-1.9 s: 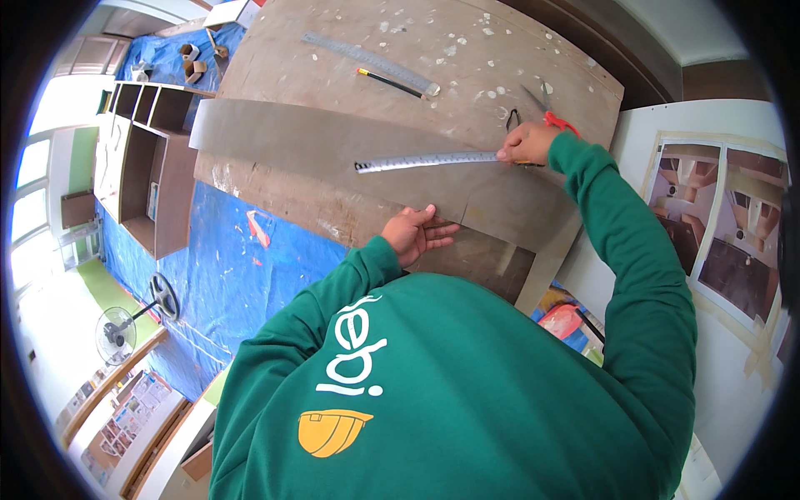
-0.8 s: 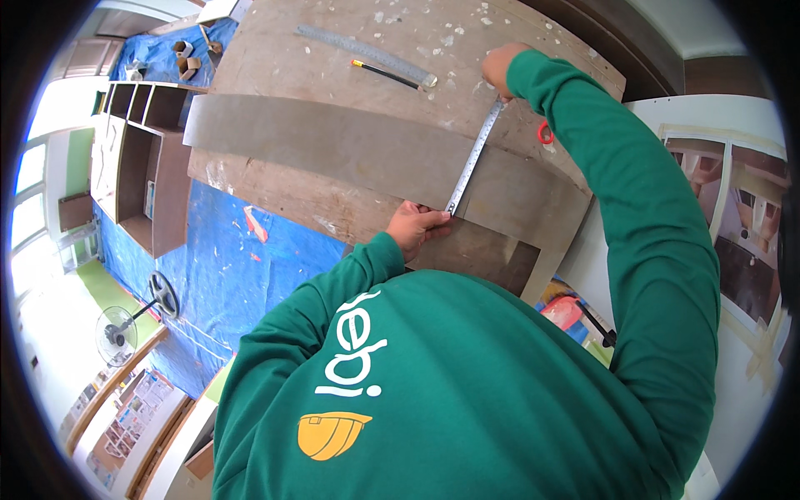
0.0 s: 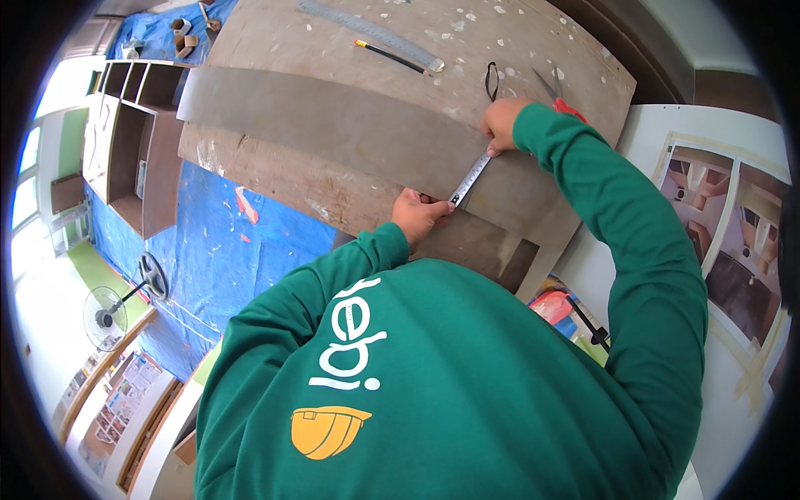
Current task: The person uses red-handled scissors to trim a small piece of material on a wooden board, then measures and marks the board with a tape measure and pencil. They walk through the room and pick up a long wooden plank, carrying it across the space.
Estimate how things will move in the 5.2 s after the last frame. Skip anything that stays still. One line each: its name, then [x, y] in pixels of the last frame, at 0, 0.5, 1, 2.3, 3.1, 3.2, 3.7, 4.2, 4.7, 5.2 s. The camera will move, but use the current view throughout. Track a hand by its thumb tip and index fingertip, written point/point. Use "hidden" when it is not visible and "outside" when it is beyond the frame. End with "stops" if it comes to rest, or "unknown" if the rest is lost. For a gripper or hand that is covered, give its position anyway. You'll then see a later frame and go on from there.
black and yellow tape measure: [491, 150] [481, 150] [476, 163] [476, 159] [471, 159] [470, 159] [470, 158] [473, 139] [475, 133] [481, 130]
left hand: [451, 204]/[446, 198] [453, 207]/[442, 199] [453, 207]/[445, 202] [425, 189]/[425, 173] [440, 197]/[461, 179] [441, 198]/[461, 179] [442, 202]/[462, 181] [441, 198]/[459, 177] [443, 199]/[461, 174] [439, 197]/[463, 171]
right hand: [495, 155]/[500, 139] [490, 151]/[486, 135] [484, 165]/[486, 145] [484, 165]/[486, 143] [478, 156]/[470, 153] [478, 156]/[470, 153] [475, 161]/[467, 148] [473, 155]/[464, 129] [467, 146]/[474, 126] [469, 139]/[479, 122]

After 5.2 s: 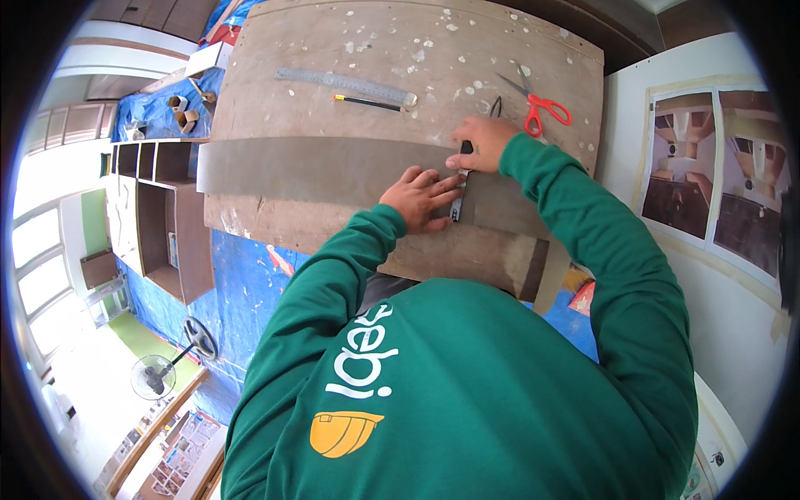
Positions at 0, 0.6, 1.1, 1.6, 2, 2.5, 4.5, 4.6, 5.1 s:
black and yellow tape measure: [466, 147] [456, 214] [469, 158] [473, 155] [473, 154] [471, 153] hidden hidden [469, 153]
black pencil with eraser: [369, 102] [369, 102] [533, 150] [494, 256] [483, 237] [476, 239] stops
right hand: [458, 159]/[464, 140] [383, 106]/[382, 105] [512, 154]/[513, 149] [482, 236]/[494, 231] [477, 215]/[483, 215] [470, 214]/[478, 213] stops

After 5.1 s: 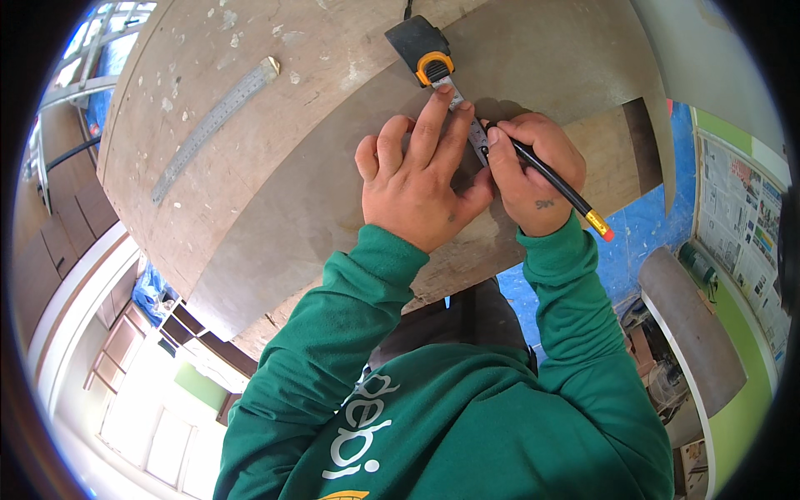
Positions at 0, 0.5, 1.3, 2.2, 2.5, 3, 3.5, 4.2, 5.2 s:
black and yellow tape measure: [420, 49] [420, 49] [424, 49] [431, 53] [443, 73] [434, 119] [414, 96] [304, 170] [197, 327]
black pencil with eraser: [548, 176] [547, 178] [575, 184] [463, 73] [482, 95] [476, 164] [613, 233] [415, 223] [397, 203]
long gray-brown laminate strip: [332, 171] [332, 171] [332, 171] [332, 171] [332, 171] [332, 171] [332, 171] [332, 171] [320, 184]
left hand: [477, 175]/[467, 114] [477, 176]/[466, 115] [478, 175]/[467, 113] [488, 172]/[466, 119] [464, 149]/[453, 119] [427, 144]/[414, 97] [408, 137]/[386, 102] [329, 196]/[300, 181] [211, 335]/[188, 319]
right hand: [496, 136]/[508, 131] [497, 134]/[508, 131] [533, 124]/[531, 111] [417, 69]/[415, 25] [422, 98]/[434, 43] [420, 159]/[434, 89] [600, 197]/[604, 166] [389, 223]/[373, 197] [366, 196]/[392, 183]

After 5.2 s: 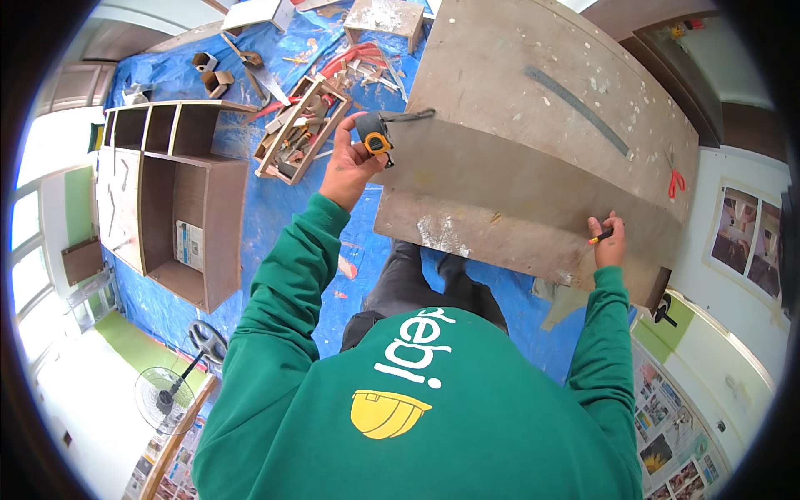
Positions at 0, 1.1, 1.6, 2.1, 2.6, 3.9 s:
black and yellow tape measure: [374, 134] [375, 130] [384, 119] [408, 69] [408, 64] [362, 128]
black pencil with eraser: [602, 235] [454, 207] [462, 200] [495, 173] [500, 169] [448, 192]
long gray-brown laminate strip: [538, 184] [553, 195] [566, 194] [564, 199] [564, 184] [553, 180]
left hand: [386, 158]/[368, 116] [382, 156]/[364, 118] [390, 145]/[375, 112] [419, 92]/[397, 70] [421, 90]/[399, 64] [367, 147]/[357, 108]
right hand: [591, 220]/[606, 227] [444, 196]/[448, 185] [454, 181]/[453, 169] [483, 147]/[477, 135] [487, 143]/[487, 137] [444, 182]/[444, 177]

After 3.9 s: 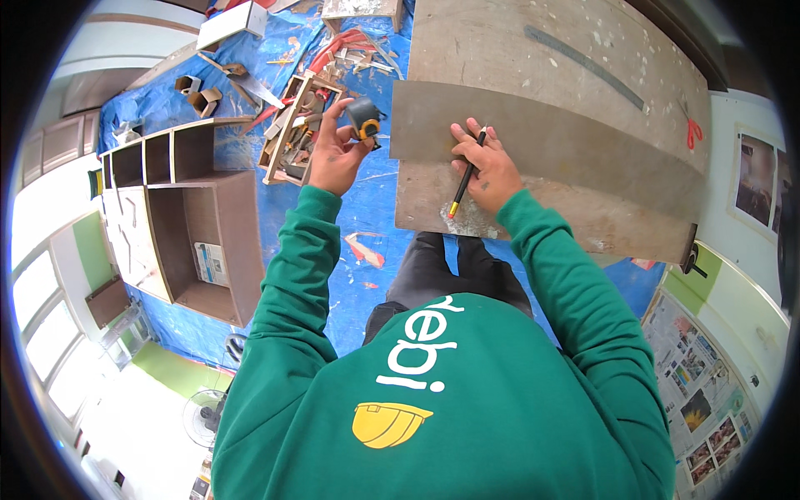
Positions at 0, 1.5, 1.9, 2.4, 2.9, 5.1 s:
black and yellow tape measure: [364, 121] [420, 138] [422, 132] [422, 128] [424, 125] [430, 88]
left hand: [373, 141]/[354, 101] [402, 159]/[415, 116] [406, 152]/[416, 110] [411, 148]/[418, 106] [414, 145]/[426, 106] [420, 106]/[429, 68]
right hand: [461, 163]/[461, 158] [459, 172]/[460, 153] [457, 170]/[459, 153] [454, 169]/[455, 150] [450, 178]/[430, 154] [454, 162]/[452, 125]

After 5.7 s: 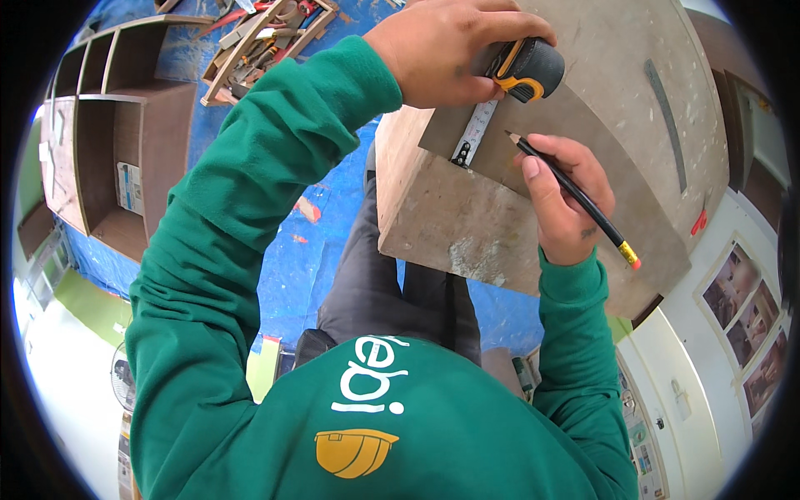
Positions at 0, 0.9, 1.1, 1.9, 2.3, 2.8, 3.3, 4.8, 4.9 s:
black and yellow tape measure: [528, 70] [528, 73] [528, 73] [526, 74] [524, 74] [525, 73] [523, 73] [423, 76] [407, 71]
black pencil with eraser: [572, 195] [578, 181] [573, 179] [565, 178] [561, 180] [560, 182] [561, 183] [584, 219] [586, 218]
left hand: [498, 81]/[549, 38] [494, 82]/[550, 37] [493, 83]/[552, 38] [487, 83]/[550, 41] [485, 78]/[557, 48] [483, 80]/[557, 47] [479, 80]/[555, 46] [442, 132]/[459, 35] [421, 134]/[422, 28]
right hand: [531, 164]/[536, 142] [518, 149]/[530, 141] [513, 146]/[526, 138] [507, 143]/[520, 138] [503, 145]/[519, 139] [504, 145]/[519, 139] [505, 147]/[520, 140] [562, 177]/[575, 162] [563, 176]/[575, 161]

